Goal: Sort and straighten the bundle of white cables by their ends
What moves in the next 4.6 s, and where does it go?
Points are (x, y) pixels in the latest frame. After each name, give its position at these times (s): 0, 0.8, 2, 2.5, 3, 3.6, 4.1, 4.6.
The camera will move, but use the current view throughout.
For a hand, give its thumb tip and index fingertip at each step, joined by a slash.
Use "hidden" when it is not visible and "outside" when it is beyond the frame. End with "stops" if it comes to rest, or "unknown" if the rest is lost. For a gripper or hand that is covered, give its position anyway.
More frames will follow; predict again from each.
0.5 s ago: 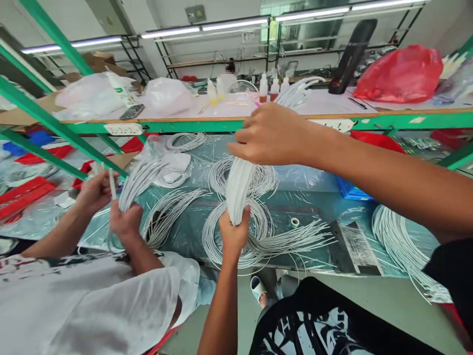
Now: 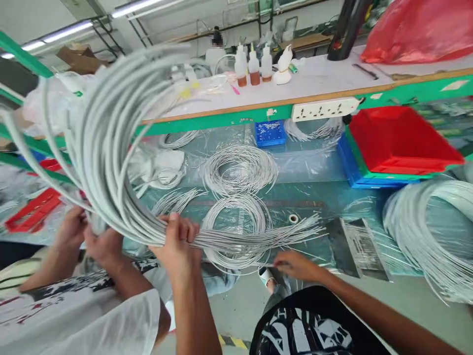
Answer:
large bundle of white cables: (152, 227) (203, 237) hidden (221, 180) (216, 193) (217, 191) (268, 170) (265, 169)
small bunch of white cables: hidden hidden hidden hidden (188, 172) (177, 176) (162, 178) (146, 180)
left hand: (188, 209)/(177, 223) (169, 227)/(165, 252) unknown
right hand: (279, 262)/(274, 262) (292, 234)/(286, 236) unknown

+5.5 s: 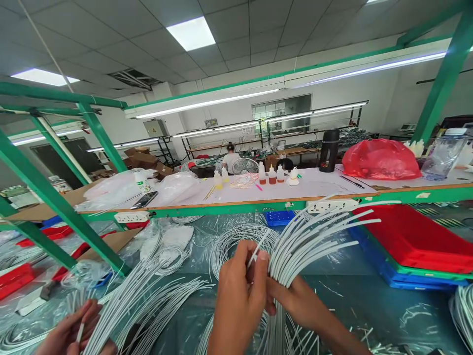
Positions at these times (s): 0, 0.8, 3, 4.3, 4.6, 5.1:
large bundle of white cables: (285, 268) (287, 282) hidden (309, 331) outside (318, 345)
small bunch of white cables: (255, 254) (255, 257) (264, 268) (233, 273) (292, 314) (279, 304)
left hand: (260, 255)/(263, 261) (262, 261)/(267, 267) (266, 272)/(272, 264) (245, 277)/(250, 278) (301, 322)/(311, 332) (288, 308)/(285, 332)
right hand: (257, 271)/(268, 298) (256, 288)/(253, 305) unknown

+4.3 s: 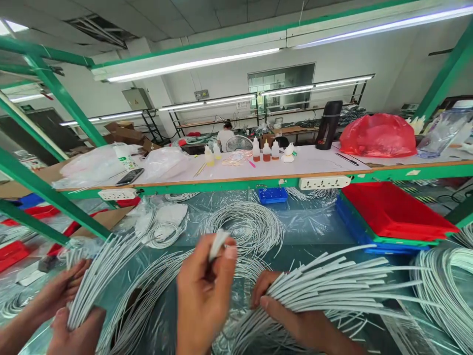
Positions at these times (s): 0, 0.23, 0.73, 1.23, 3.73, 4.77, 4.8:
large bundle of white cables: (292, 294) (309, 315) (299, 305) (290, 296) hidden (292, 309) (291, 308)
small bunch of white cables: (218, 247) (277, 280) (265, 273) (229, 246) (246, 265) (253, 281) (252, 280)
left hand: (231, 251)/(236, 251) (285, 287)/(294, 294) (273, 276)/(269, 296) (235, 246)/(246, 245) (260, 280)/(252, 267) (257, 278)/(267, 288) (255, 277)/(265, 285)
right hand: (259, 297)/(252, 307) (262, 323)/(248, 308) (264, 309)/(256, 311) (260, 299)/(256, 312) unknown

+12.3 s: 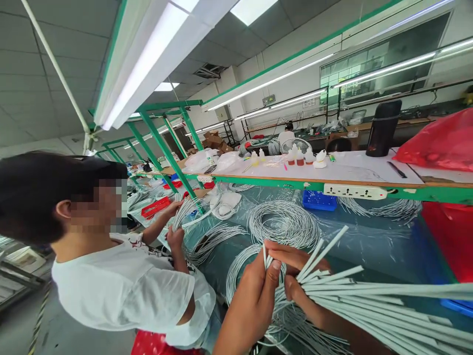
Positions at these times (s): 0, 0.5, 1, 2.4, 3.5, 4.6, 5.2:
large bundle of white cables: hidden hidden (246, 260) (296, 250) (297, 257) (286, 246) (284, 246)
small bunch of white cables: (267, 261) (232, 237) (216, 227) (244, 203) (254, 206) (266, 226) (254, 218)
left hand: (281, 265)/(284, 279) (242, 231)/(251, 239) (217, 222)/(227, 233) (247, 192)/(252, 200) (258, 184)/(260, 190) (271, 225)/(273, 237) (262, 213)/(265, 227)

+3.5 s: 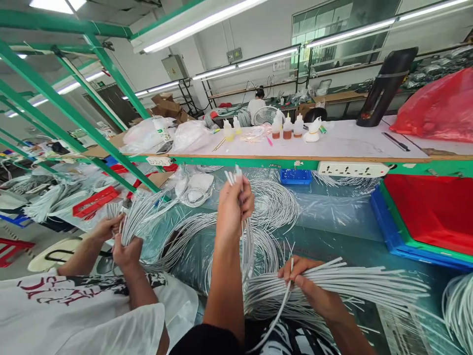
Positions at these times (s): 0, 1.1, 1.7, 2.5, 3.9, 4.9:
large bundle of white cables: (314, 281) (308, 280) (306, 284) (311, 286) (320, 297) (324, 280)
small bunch of white cables: (242, 212) (272, 254) (252, 247) (279, 265) (281, 262) (256, 260)
left hand: (245, 175)/(248, 184) (283, 254)/(286, 271) (266, 238)/(272, 260) (302, 273)/(284, 288) (304, 264)/(302, 280) (274, 258)/(263, 270)
right hand: (294, 272)/(289, 279) (270, 292)/(279, 311) (267, 301)/(259, 301) (284, 332)/(282, 346) outside (308, 263)/(300, 257)

